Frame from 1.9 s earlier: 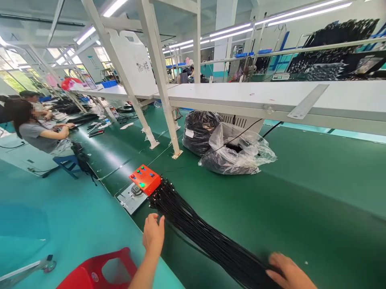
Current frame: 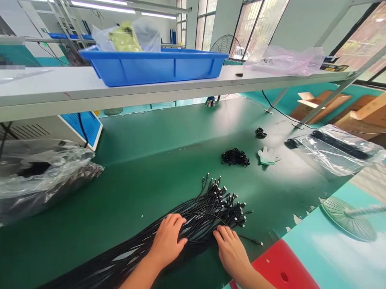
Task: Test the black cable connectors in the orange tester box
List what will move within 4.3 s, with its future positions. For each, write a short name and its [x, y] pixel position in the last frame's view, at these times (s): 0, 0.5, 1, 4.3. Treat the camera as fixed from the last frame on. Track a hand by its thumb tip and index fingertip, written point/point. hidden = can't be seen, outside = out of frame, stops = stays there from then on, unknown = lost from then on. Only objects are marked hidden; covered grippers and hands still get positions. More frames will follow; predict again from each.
bundle of black cables: [154, 242] [161, 239] [164, 227] outside
left hand: [181, 236]/[186, 221] [183, 238]/[190, 240] [177, 241]/[182, 241] outside
right hand: [221, 238]/[213, 233] [231, 238]/[222, 234] [218, 220]/[214, 220] [88, 269]/[86, 269]

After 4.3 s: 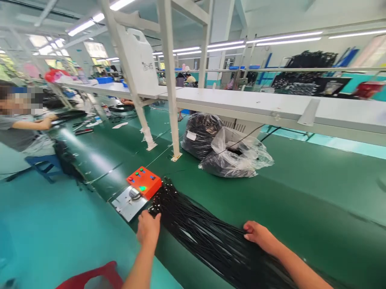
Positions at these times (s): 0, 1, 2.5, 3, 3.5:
bundle of black cables: [229, 247] [250, 238] [285, 286] [284, 283] [272, 267]
right hand: [250, 234]/[247, 233] outside outside outside outside

